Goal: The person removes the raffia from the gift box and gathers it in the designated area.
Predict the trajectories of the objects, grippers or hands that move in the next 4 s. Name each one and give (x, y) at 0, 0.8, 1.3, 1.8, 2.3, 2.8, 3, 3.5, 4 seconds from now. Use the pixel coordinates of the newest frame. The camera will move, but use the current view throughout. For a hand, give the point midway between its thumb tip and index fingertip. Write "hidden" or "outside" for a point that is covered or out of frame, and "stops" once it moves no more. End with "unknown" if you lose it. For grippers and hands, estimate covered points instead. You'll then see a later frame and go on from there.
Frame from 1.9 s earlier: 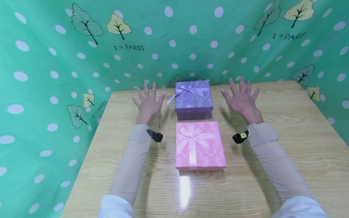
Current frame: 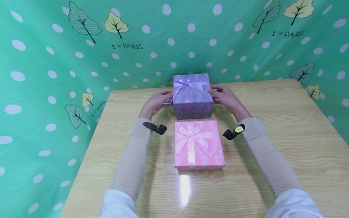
purple gift box lid with ribbon bow: (193, 89) (190, 78) (187, 70) (178, 78) (163, 82) (149, 91) (145, 94) (143, 103) (144, 108)
left hand: (172, 92) (170, 82) (164, 74) (152, 71) (140, 78) (128, 87) (125, 92) (124, 101) (125, 106)
right hand: (208, 87) (209, 78) (207, 71) (200, 71) (182, 76) (165, 86) (160, 90) (154, 100) (155, 104)

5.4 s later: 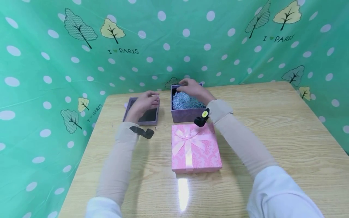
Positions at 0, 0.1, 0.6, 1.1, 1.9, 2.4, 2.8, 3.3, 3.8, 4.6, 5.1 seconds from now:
bunch of light blue raffia: (188, 101) (188, 101) (188, 101) (181, 99) (184, 96) (189, 88) (204, 84) (227, 86) (239, 100) (246, 103) (250, 103)
left hand: (156, 95) (161, 97) (169, 101) (169, 101) (169, 101) (169, 101) (169, 102) (169, 102) (169, 102) (169, 102) (167, 105)
right hand: (176, 85) (179, 86) (182, 93) (180, 98) (182, 92) (191, 79) (208, 73) (233, 76) (246, 89) (252, 93) (251, 83)

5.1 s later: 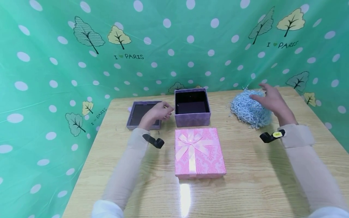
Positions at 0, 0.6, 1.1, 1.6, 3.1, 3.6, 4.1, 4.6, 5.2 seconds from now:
pink gift box lid with ribbon bow: (200, 152) (200, 152) (200, 152) (199, 152) (199, 114) (197, 101) (188, 95) (168, 103) (149, 121)
left hand: (170, 109) (173, 127) (175, 137) (176, 137) (172, 105) (169, 100) (160, 97) (141, 106) (124, 123)
right hand: (255, 88) (232, 109) (218, 134) (215, 138) (220, 110) (219, 97) (211, 94) (189, 100) (168, 116)

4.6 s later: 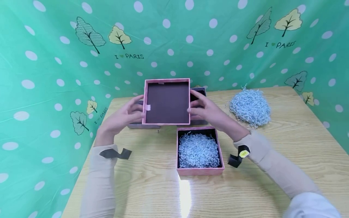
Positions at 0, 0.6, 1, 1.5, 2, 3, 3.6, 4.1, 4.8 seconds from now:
pink gift box lid with ribbon bow: (167, 102) (149, 119) (141, 129) (136, 138) (132, 147) stops
left hand: (141, 105) (125, 121) (119, 130) (115, 137) (112, 146) (115, 146) (113, 144) (126, 127) (154, 122)
right hand: (187, 99) (167, 115) (158, 124) (151, 133) (146, 149) (147, 153) (146, 139) (149, 129) (176, 123)

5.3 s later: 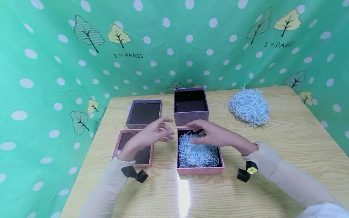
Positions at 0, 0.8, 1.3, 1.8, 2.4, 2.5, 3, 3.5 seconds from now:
bunch of light blue raffia: (198, 151) (194, 153) (194, 155) (196, 151) (219, 133) (228, 131) (259, 141) (270, 149)
left hand: (170, 127) (176, 135) stops
right hand: (186, 134) (188, 153) (188, 156) (193, 147) (220, 127) (229, 125) (262, 131) (270, 139)

